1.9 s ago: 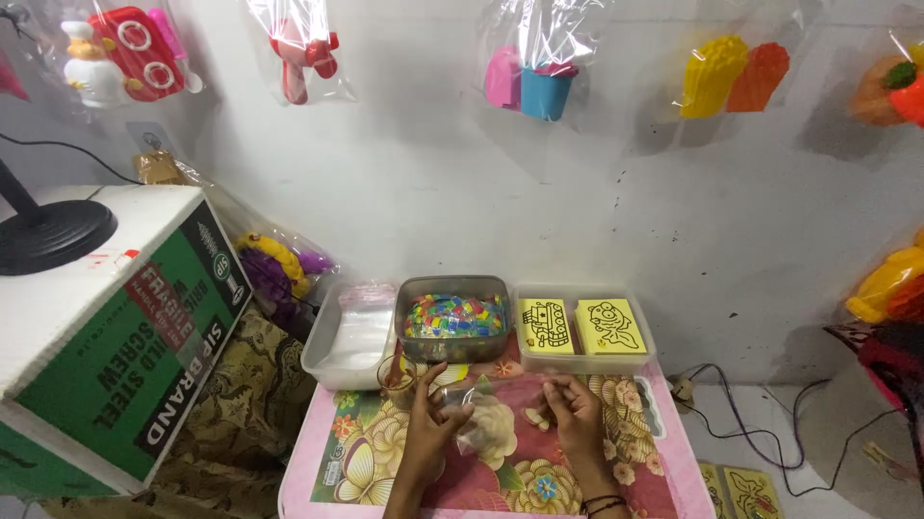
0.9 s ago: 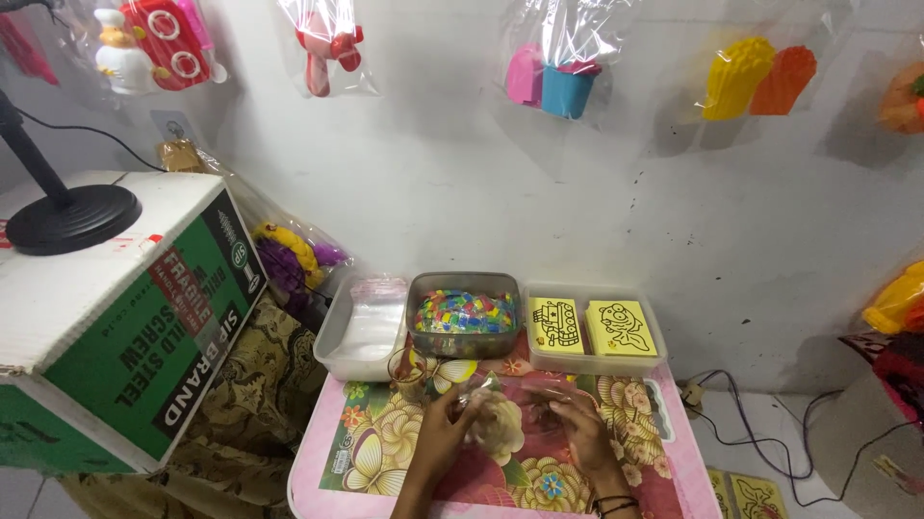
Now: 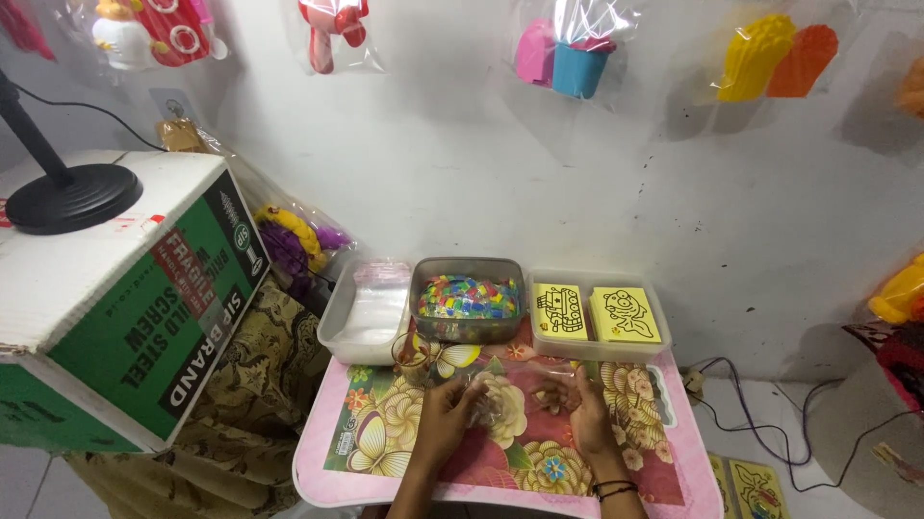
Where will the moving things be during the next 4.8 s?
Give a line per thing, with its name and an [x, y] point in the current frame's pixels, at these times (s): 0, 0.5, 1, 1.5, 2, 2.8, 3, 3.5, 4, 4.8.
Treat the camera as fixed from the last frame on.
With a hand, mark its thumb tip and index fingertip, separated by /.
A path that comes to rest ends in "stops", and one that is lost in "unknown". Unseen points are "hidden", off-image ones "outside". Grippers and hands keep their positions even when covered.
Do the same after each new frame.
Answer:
clear plastic bag: [517, 389] [521, 378] [525, 375] [504, 373] [506, 364] [515, 372] stops
yellow card with tank drawing: [560, 311] [560, 311] [560, 311] [560, 311] [562, 306] [582, 361] [577, 360] [592, 365] stops
left hand: [481, 386]/[488, 393] [481, 388]/[488, 392] [479, 386]/[489, 394] [465, 383]/[479, 380] [464, 376]/[478, 378] [466, 377]/[481, 377] [472, 379]/[482, 382] stops
right hand: [582, 369]/[541, 371] [591, 370]/[562, 341] [584, 372]/[592, 353] [567, 325]/[587, 337] [561, 329]/[579, 331] [595, 368]/[606, 356] [591, 376]/[603, 364] [607, 372]/[640, 355] stops

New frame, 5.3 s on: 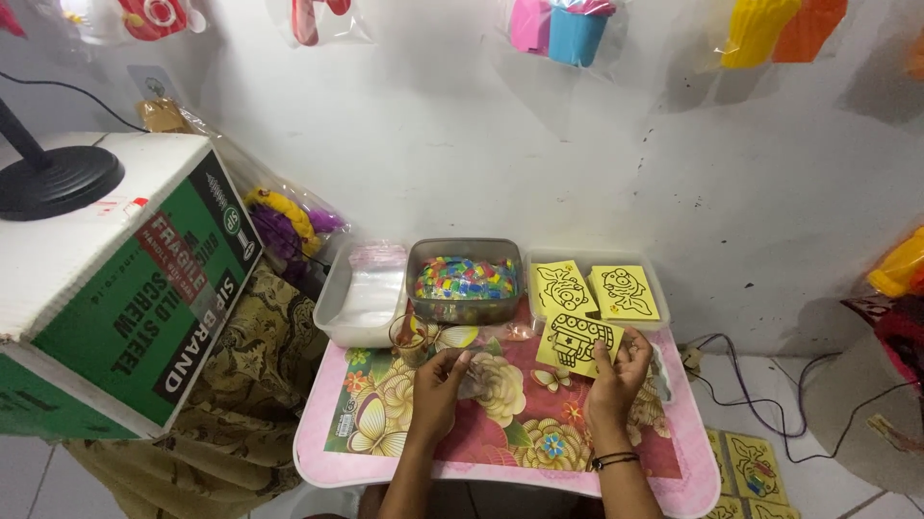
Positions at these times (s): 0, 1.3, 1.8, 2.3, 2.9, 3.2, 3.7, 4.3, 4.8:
right hand: [599, 347]/[625, 327] [590, 347]/[612, 326] [590, 347]/[614, 327] [592, 349]/[617, 326] [581, 360]/[617, 324] [586, 356]/[617, 324] [621, 336]/[617, 331] [578, 352]/[594, 331] [595, 343]/[616, 321]

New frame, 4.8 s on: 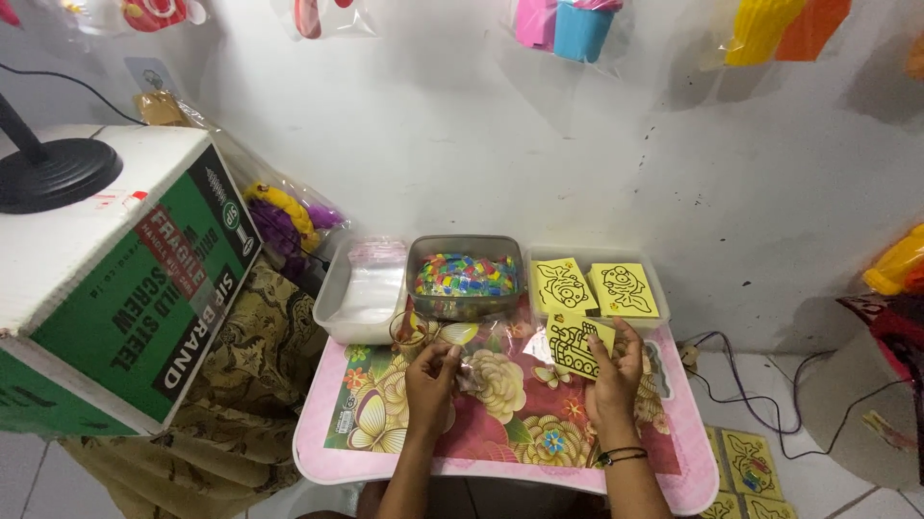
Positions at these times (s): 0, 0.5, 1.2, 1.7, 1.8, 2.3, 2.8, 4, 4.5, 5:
clear plastic bag: [505, 355] [507, 355] [511, 360] [517, 365] [518, 366] [519, 368] [513, 362] [507, 368] stops
yellow card with tank drawing: [579, 346] [574, 346] [561, 356] [550, 364] [545, 363] [524, 365] [507, 361] [494, 368] [486, 371] [483, 366]
left hand: [456, 352]/[461, 353] [460, 355]/[466, 355] [462, 355]/[467, 352] [478, 364]/[484, 363] [480, 365]/[485, 364] [479, 364]/[485, 368] [482, 368]/[479, 358] [479, 366]/[478, 353] [476, 367]/[476, 354] [468, 363]/[468, 345]
right hand: [593, 341]/[615, 319] [588, 342]/[608, 320] [578, 350]/[589, 324] [550, 362]/[569, 330] [552, 361]/[575, 326] [552, 358]/[559, 339] [553, 357]/[547, 348] [547, 365]/[537, 365] [545, 374]/[537, 372] [556, 356]/[541, 352]

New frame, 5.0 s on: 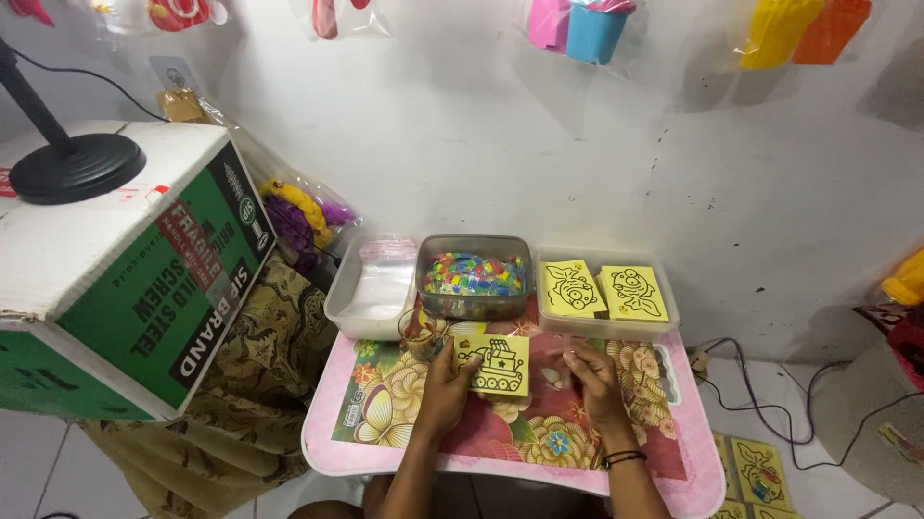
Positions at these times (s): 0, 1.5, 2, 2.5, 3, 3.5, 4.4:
clear plastic bag: [510, 366] [509, 346] [502, 349] [489, 350] [489, 352] [491, 351] [501, 360]
yellow card with tank drawing: [492, 365] [491, 346] [482, 350] [478, 350] [481, 353] [478, 351] [481, 359]
left hand: [477, 361]/[477, 344] [477, 343]/[477, 324] [466, 344]/[471, 327] [459, 345]/[463, 328] stops
right hand: [565, 356]/[550, 352] [577, 333]/[558, 356] [608, 325]/[590, 344] [475, 262]/[466, 260] [458, 266]/[450, 254] [472, 256]/[468, 249] [543, 359]/[544, 325]

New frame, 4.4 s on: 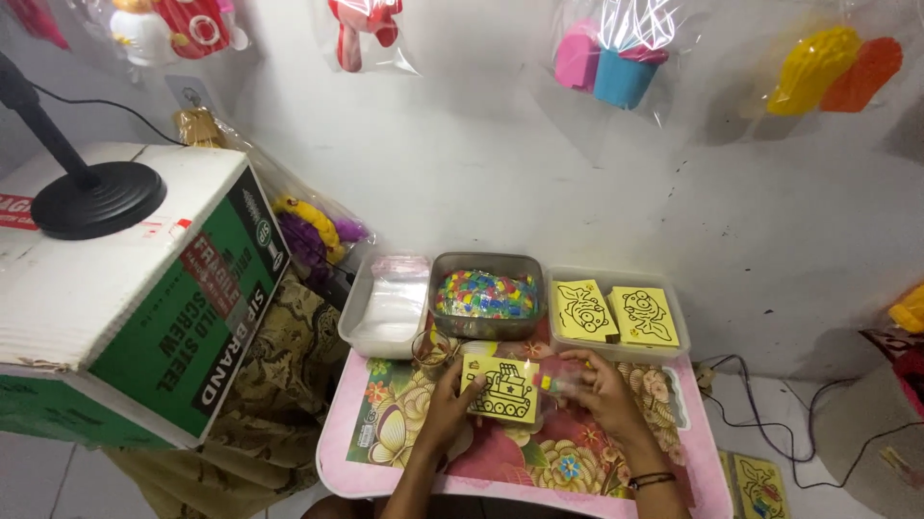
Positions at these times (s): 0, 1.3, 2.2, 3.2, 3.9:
clear plastic bag: [520, 391] [523, 399] [512, 386] [496, 406] [514, 391]
small multicolored sand packet: [550, 383] [499, 374] [482, 366] hidden [489, 368]
left hand: [481, 380]/[479, 355] [487, 381]/[498, 373] [473, 373]/[480, 363] [469, 388]/[478, 375] [478, 376]/[486, 371]
right hand: [561, 390]/[562, 356] [516, 388]/[521, 380] [618, 358]/[620, 360] [440, 370]/[434, 364] [564, 345]/[566, 346]

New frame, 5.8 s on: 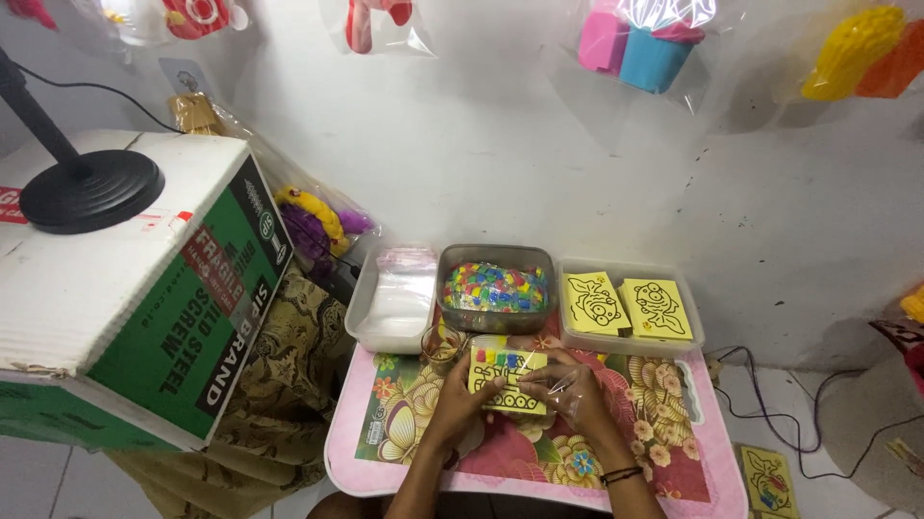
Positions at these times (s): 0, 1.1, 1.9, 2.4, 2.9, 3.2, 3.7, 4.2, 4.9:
clear plastic bag: [525, 382] [523, 381] [523, 373] [553, 388] [541, 415] [541, 415] [544, 422] [542, 417] [539, 407]
yellow card with tank drawing: [508, 381] [507, 380] [504, 373] [548, 401] [538, 426] [539, 421] [545, 424] [542, 417] [539, 407]
small multicolored sand packet: [500, 359] [497, 357] [493, 355] [529, 399] [519, 430] [520, 426] [526, 437] [523, 427] [521, 405]
left hand: [502, 381]/[495, 359] [501, 381]/[493, 358] [498, 377]/[492, 357] [504, 379]/[506, 361] [515, 394]/[513, 357] [515, 390]/[519, 365] [517, 381]/[514, 388] [517, 390]/[519, 385] [530, 415]/[526, 368]
right hand: [522, 389]/[526, 382] [543, 388]/[543, 377] [558, 392]/[578, 348] [584, 381]/[615, 336] [561, 398]/[561, 371] [567, 396]/[562, 383] [568, 393]/[562, 390] [561, 403]/[564, 367] [561, 401]/[564, 368]

